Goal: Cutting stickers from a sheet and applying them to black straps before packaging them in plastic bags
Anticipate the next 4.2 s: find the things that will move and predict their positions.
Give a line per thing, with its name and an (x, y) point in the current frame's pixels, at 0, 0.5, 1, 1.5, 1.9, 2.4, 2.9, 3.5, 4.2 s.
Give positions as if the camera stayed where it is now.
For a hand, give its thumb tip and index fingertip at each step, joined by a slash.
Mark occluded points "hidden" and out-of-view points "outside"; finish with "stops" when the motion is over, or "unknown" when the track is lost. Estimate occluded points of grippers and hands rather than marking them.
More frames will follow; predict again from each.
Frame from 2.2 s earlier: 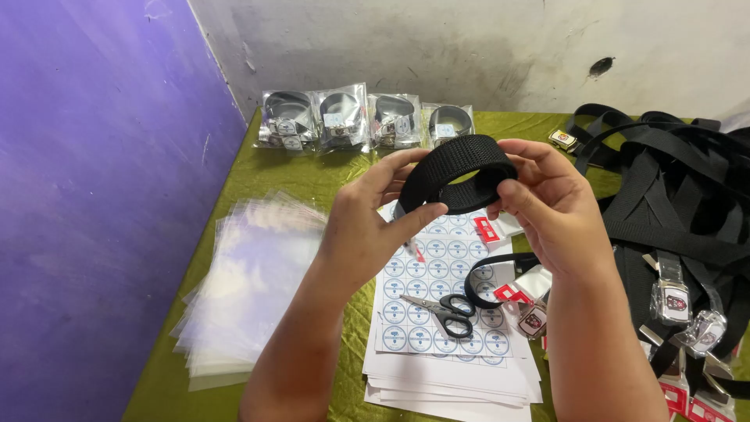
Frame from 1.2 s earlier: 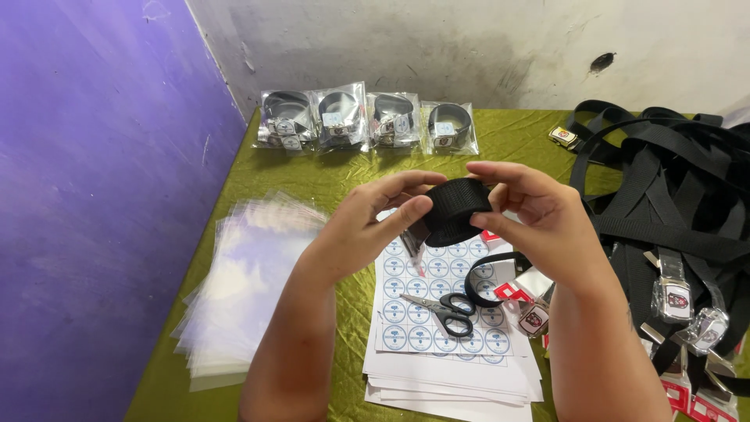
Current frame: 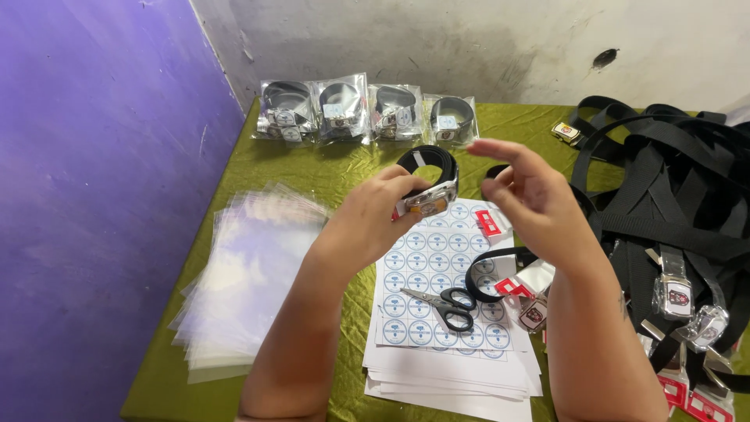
coiled black belt with yellow buckle: (427, 178) (434, 198) (439, 234) (442, 235) (476, 226) (464, 226) stops
clear plastic bag: hidden hidden hidden (266, 272) (376, 243) (373, 238) (366, 231) (359, 215) (361, 210)
left hand: (419, 222)/(427, 190) (427, 221)/(421, 165) (290, 249)/(273, 236) (272, 250)/(267, 234) (385, 254)/(400, 227) (429, 281)/(420, 263) (432, 284)/(419, 265) (380, 249)/(386, 236) (384, 253)/(395, 238)
right hand: (482, 187)/(472, 141) (433, 225)/(431, 203) (437, 264)/(433, 244) (438, 263)/(436, 244) (465, 249)/(469, 234) (456, 265)/(460, 236) (460, 256)/(463, 236) (453, 259)/(465, 239) (454, 251)/(463, 237)

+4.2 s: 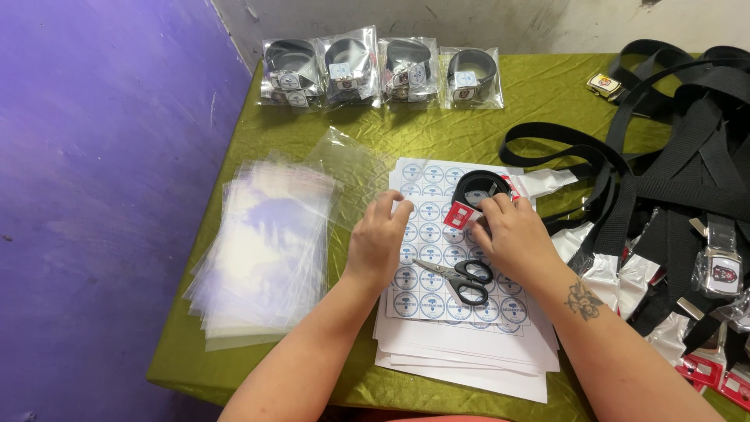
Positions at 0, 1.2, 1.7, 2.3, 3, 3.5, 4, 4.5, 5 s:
coiled black belt with yellow buckle: (482, 195) (433, 236) (449, 217) (450, 216) (453, 218) (443, 211) (454, 208) (447, 204) (437, 207)
clear plastic bag: (369, 182) (428, 181) (406, 174) (403, 170) (403, 182) (409, 169) (405, 168) (388, 167) (393, 179)
left hand: (394, 226)/(406, 211) (397, 219)/(409, 189) (411, 224)/(426, 194) (429, 226)/(430, 192) (438, 234)/(456, 210) (438, 235)/(454, 212) (453, 249)/(476, 228) (407, 209)/(405, 187) (438, 231)/(430, 206)
right hand: (469, 224)/(480, 209) (445, 272)/(443, 251) (445, 238)/(455, 223) (447, 230)/(460, 220) (443, 233)/(459, 222) (438, 246)/(445, 232) (455, 229)/(459, 221) (440, 239)/(452, 218) (431, 251)/(439, 221)

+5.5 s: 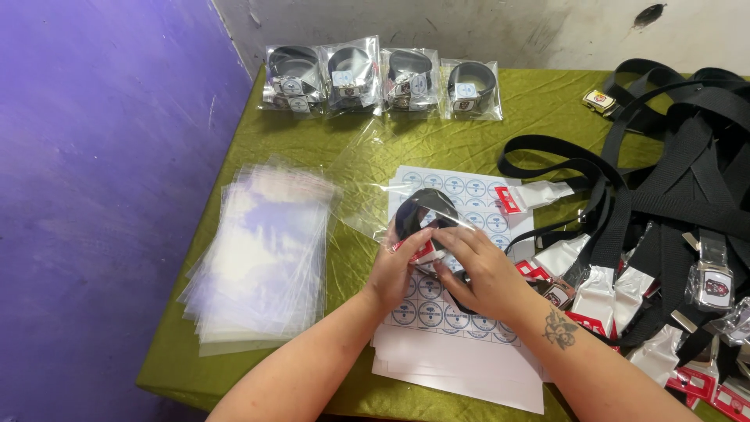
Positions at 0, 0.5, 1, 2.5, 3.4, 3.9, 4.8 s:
coiled black belt with yellow buckle: (425, 219) (433, 218) (433, 217) (444, 212) (436, 213) (441, 213) (433, 211)
clear plastic bag: (396, 190) (402, 195) (414, 198) (458, 241) (456, 245) (462, 247) (452, 241)
left hand: (431, 229)/(424, 206) (448, 246)/(440, 220) (455, 276)/(430, 228) (424, 234)/(421, 211) (421, 231)/(416, 220) (433, 235)/(429, 222) (426, 235)/(424, 223)
right hand: (437, 265)/(432, 235) (442, 258)/(436, 241) (454, 263)/(440, 242) (441, 253)/(443, 226) (436, 253)/(437, 228) (439, 262)/(439, 233) (442, 250)/(435, 226)

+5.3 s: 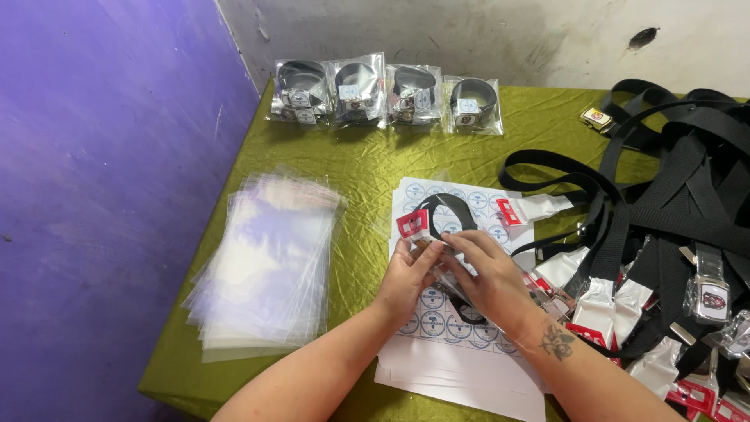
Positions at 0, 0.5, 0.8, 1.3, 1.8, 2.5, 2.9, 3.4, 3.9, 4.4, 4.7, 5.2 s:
coiled black belt with yellow buckle: (444, 223) (434, 213) (441, 214) (427, 188) (431, 188) (431, 188) (431, 188) (431, 188) (431, 188) (438, 186) (437, 172) (441, 171)
clear plastic bag: (459, 250) (453, 240) (458, 244) (453, 196) (466, 199) (468, 198) (468, 198) (468, 198) (468, 198) (468, 201) (473, 178) (511, 179)
black-handled scissors: (458, 300) (458, 300) (458, 300) (458, 300) (458, 300) (460, 291) (513, 230) (533, 214) (525, 223) (543, 220) (598, 203) (645, 202)
sheet of round blue stickers: (441, 295) (441, 295) (441, 295) (441, 295) (441, 295) (441, 295) (441, 295) (441, 295) (441, 295) (441, 295) (441, 295) (495, 269)
left hand: (438, 241)/(430, 236) (398, 216)/(352, 191) (392, 243)/(413, 202) (405, 246)/(412, 200) (424, 247)/(418, 203) (402, 259)/(400, 245) (411, 251)/(391, 225) (405, 237)/(398, 221) (405, 230)/(399, 219) (417, 215)/(428, 197) (444, 203)/(438, 176) (452, 252)/(436, 216)
right hand: (447, 257)/(444, 235) (451, 255)/(437, 225) (452, 259)/(442, 229) (518, 226)/(509, 208) (511, 229)/(535, 191) (470, 309)/(483, 300) (526, 253)/(524, 237) (538, 240)/(540, 223) (530, 240)/(533, 227) (542, 240)/(549, 223) (586, 230)/(592, 220) (620, 221)/(620, 207)

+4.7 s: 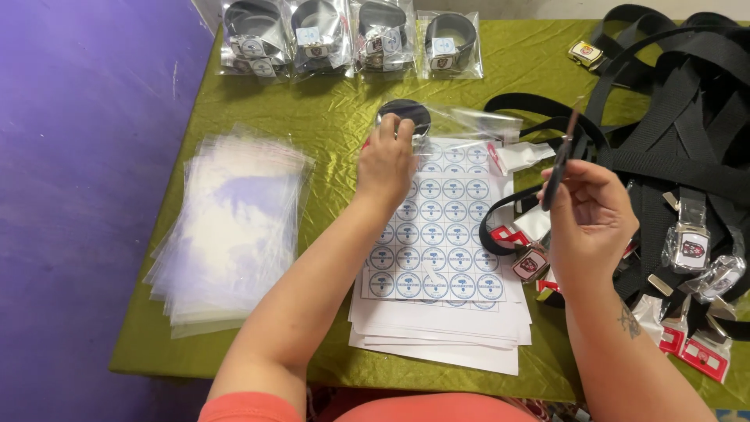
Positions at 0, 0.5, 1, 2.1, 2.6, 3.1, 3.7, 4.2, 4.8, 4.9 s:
clear plastic bag: (445, 129) (489, 127) stops
black-handled scissors: (562, 152) (613, 145) (609, 144) (534, 178) (428, 278) (431, 261) (435, 258) (430, 254) stops
sheet of round blue stickers: (431, 234) (434, 234) (402, 190) (408, 153) (325, 146) (332, 160) (341, 159) (336, 160) stops
left hand: (415, 159)/(406, 128) (424, 211)/(407, 173) (358, 170)/(362, 166) (429, 207)/(442, 228) (379, 205)/(365, 186) (390, 216)/(372, 192) (399, 223)/(384, 194) (399, 223)/(379, 194) stops
right hand: (558, 182)/(566, 170) (594, 170)/(597, 154) (586, 170)/(589, 154) (495, 194)/(512, 184) (432, 305)/(409, 291) (428, 284)/(414, 270) (429, 280)/(418, 270) (424, 277)/(421, 275) stops

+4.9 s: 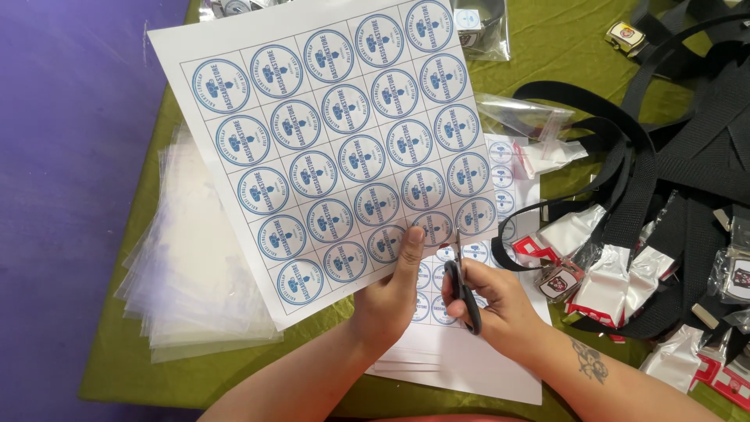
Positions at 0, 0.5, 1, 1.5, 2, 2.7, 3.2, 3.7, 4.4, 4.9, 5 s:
black-handled scissors: (459, 277) (459, 278) (460, 275) (460, 275) (466, 277) (473, 280) (471, 276) (475, 277) (479, 276) (485, 279) (485, 279)
sheet of round blue stickers: (342, 156) (341, 159) (338, 160) (338, 159) (356, 159) (371, 165) (371, 165) (379, 167) (389, 169) (396, 174) (396, 173)
left hand: (422, 244)/(398, 209) (420, 249)/(391, 208) (405, 247)/(365, 212) (414, 251)/(363, 214) (417, 253)/(373, 208) (427, 257)/(386, 211) (426, 257)/(381, 211) (436, 260)/(396, 214) (438, 264)/(399, 217) (440, 267)/(405, 222) (443, 267)/(408, 224)
right hand: (448, 305)/(449, 300) (444, 303)/(451, 301) (444, 299)/(452, 298) (447, 298)/(455, 297) (450, 303)/(454, 296) (455, 299)/(459, 296) (454, 293)/(459, 294) (458, 293)/(460, 294) (462, 290)/(462, 291) (466, 298)/(467, 293) (461, 293)/(466, 293)

